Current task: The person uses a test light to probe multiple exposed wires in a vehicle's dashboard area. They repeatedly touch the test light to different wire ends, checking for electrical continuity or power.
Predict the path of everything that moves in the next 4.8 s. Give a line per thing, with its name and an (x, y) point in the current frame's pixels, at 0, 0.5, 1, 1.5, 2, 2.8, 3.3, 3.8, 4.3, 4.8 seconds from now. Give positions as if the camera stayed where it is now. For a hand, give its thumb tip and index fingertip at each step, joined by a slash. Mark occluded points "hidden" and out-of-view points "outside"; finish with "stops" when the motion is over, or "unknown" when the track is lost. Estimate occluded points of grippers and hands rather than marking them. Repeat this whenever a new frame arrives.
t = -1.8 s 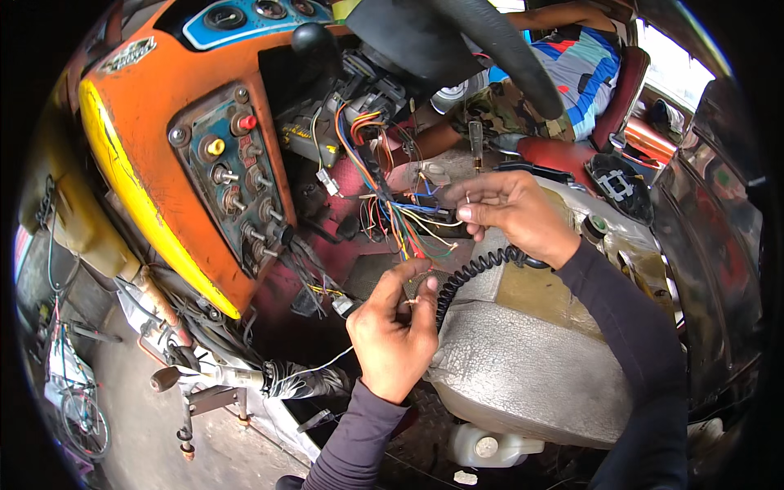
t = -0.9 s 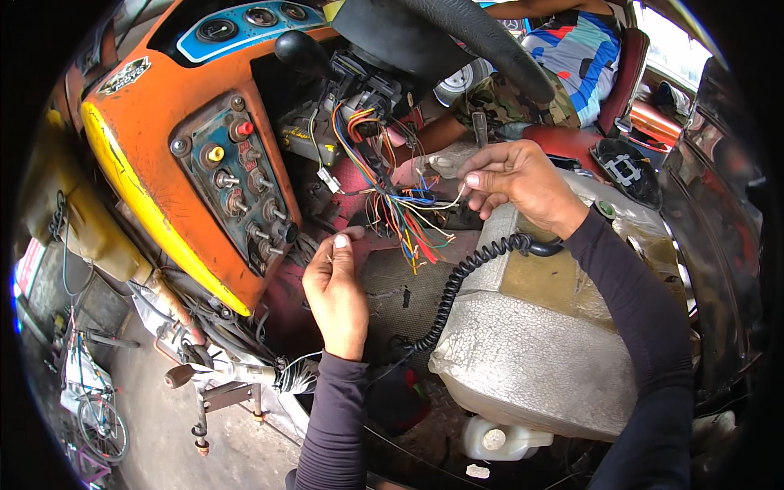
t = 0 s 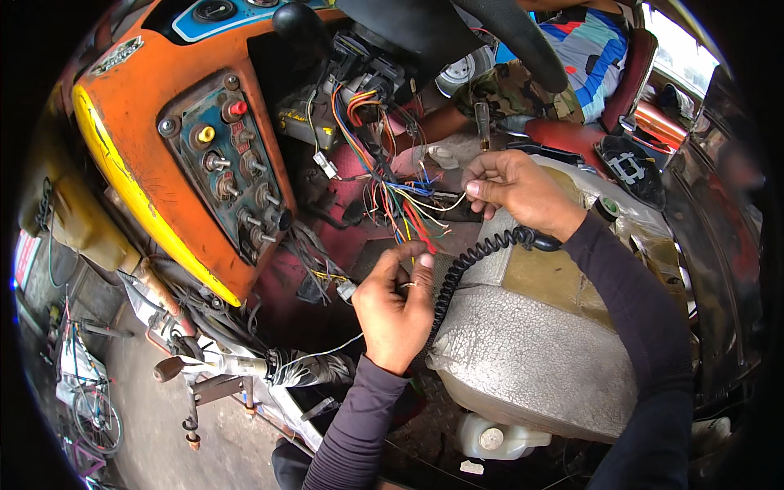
bundle of multicolored wires: (398, 196) (396, 201) (396, 203) (386, 207) (372, 210) (374, 202) (374, 202) (380, 196) (379, 195) (385, 204)
thin light gray wire: (341, 347) (325, 349) (333, 345) (321, 348) (316, 351) (295, 359) (296, 360) (284, 356) (294, 350) (281, 362)
left hand: (422, 258)/(417, 251) (397, 262)/(392, 253) (416, 258)/(406, 240) (392, 251)/(387, 249) (394, 244)/(382, 240) (382, 250)/(372, 248) (378, 241)/(370, 244) (384, 249)/(369, 242) (367, 235)/(351, 233) (330, 281)/(325, 285)
right hand: (464, 187)/(466, 193) (463, 194)/(462, 198) (470, 168)/(468, 171) (454, 204)/(447, 205) (406, 231)/(400, 235) (392, 243)/(389, 249) (393, 244)/(389, 244) (399, 249)/(400, 252) (421, 249)/(419, 247) (466, 193)/(461, 192)

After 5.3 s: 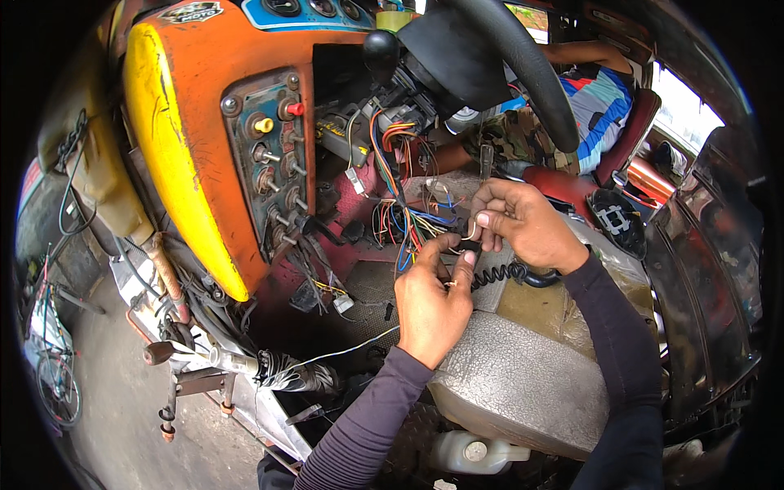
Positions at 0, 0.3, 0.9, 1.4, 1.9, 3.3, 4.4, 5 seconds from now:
test light with black coiled cord: (512, 271) (512, 271) (512, 271) (512, 271) (512, 271) (509, 280) (474, 221) (486, 220)
bundle of multicolored wires: (414, 220) (413, 220) (409, 221) (408, 218) (409, 216) (398, 229) (401, 229) (407, 229)
thin light gray wire: (365, 343) (363, 335) (358, 337) (356, 335) (355, 330) (282, 357) (276, 355) (287, 348)
left hand: (468, 256)/(454, 244) (464, 245)/(453, 245) (447, 254)/(439, 246) (443, 255)/(436, 246) (436, 253)/(429, 245) (345, 233)/(358, 229) (382, 246)/(382, 235) (393, 242)/(392, 227)
right hand: (478, 217)/(474, 217) (473, 226)/(472, 227) (454, 239)/(451, 239) (458, 224)/(456, 230) (447, 230)/(447, 237) (546, 265)/(566, 257) (395, 70)/(407, 16) (413, 57)/(408, 39)

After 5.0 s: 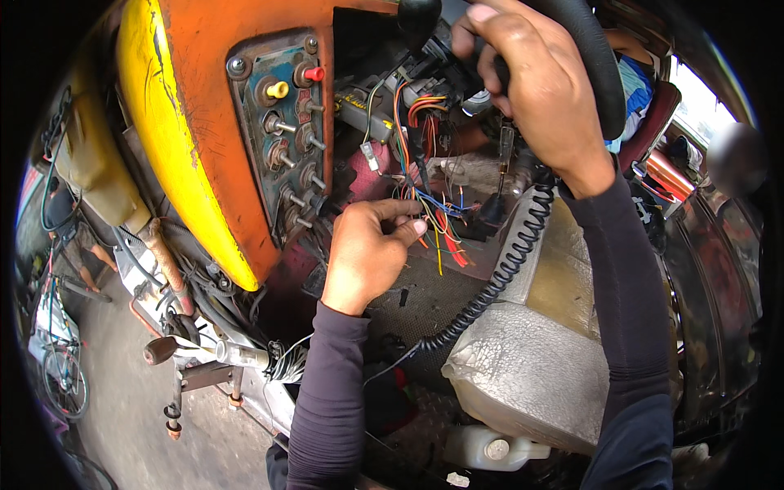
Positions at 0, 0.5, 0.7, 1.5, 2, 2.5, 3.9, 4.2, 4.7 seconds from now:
test light with black coiled cord: (539, 208) (548, 255) (546, 253) (540, 252) (538, 249) (537, 251) (548, 257) (536, 248) (536, 252)
left hand: (417, 226)/(415, 210) (418, 218)/(417, 214) (411, 218)/(410, 213) (405, 216)/(405, 212) stops
right hand: (458, 20)/(446, 3) (474, 196)/(458, 196) (460, 201)/(439, 187) (451, 207)/(441, 199) (451, 207)/(441, 200) (453, 206)/(438, 194) (465, 195)/(457, 192) (448, 206)/(440, 195) (448, 212)/(444, 203)

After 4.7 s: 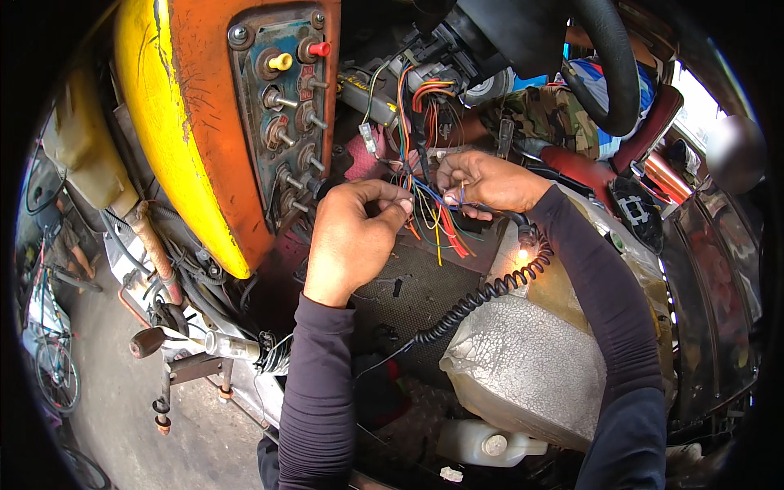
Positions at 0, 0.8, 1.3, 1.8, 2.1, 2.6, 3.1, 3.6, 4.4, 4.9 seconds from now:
test light with black coiled cord: (540, 245) (548, 288) (558, 289) (548, 292) (547, 293) (548, 293) (559, 291) (548, 226) (576, 285) (581, 325)
right hand: (448, 202)/(444, 192) (467, 251)/(455, 225) (473, 252)/(470, 239) (461, 251)/(452, 234) (457, 251)/(452, 238) (459, 246)/(455, 235) (485, 229)/(478, 222) (410, 39)/(474, 17) (517, 172)/(489, 160) (502, 262)/(492, 246)

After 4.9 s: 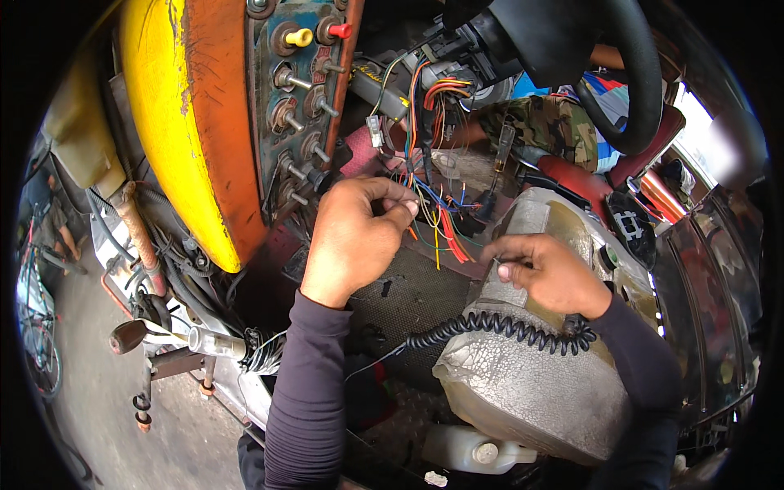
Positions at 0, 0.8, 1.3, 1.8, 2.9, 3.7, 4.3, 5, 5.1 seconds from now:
test light with black coiled cord: (576, 337) (547, 305) (545, 305) stops
right hand: (500, 269)/(490, 253) (464, 246)/(448, 228) (461, 247)/(450, 235) (462, 244)/(454, 236) stops

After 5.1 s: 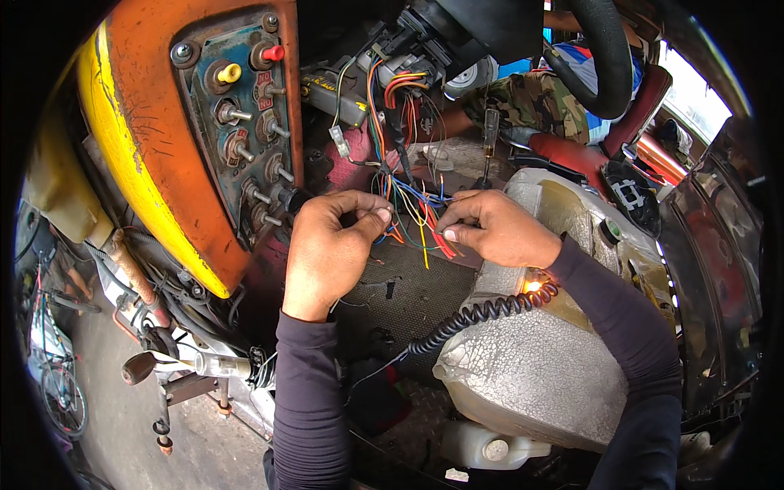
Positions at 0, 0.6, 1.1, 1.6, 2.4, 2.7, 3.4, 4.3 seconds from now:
test light with black coiled cord: (540, 293) (544, 291) (544, 291) (571, 286) (559, 281) (562, 279) (548, 277) (545, 280)
left hand: (381, 216)/(385, 213) (387, 212)/(391, 208) (391, 218)/(395, 210) (392, 215)/(395, 209) (393, 217)/(399, 208) (379, 209)/(390, 193) (373, 196)/(376, 198) (417, 198)/(423, 189)
right hand: (451, 233)/(444, 230) (450, 235)/(441, 231) (451, 233)/(443, 230) (515, 209)/(506, 191) (502, 234)/(496, 212) (509, 226)/(506, 208) (452, 233)/(440, 220) (441, 198)/(436, 192)

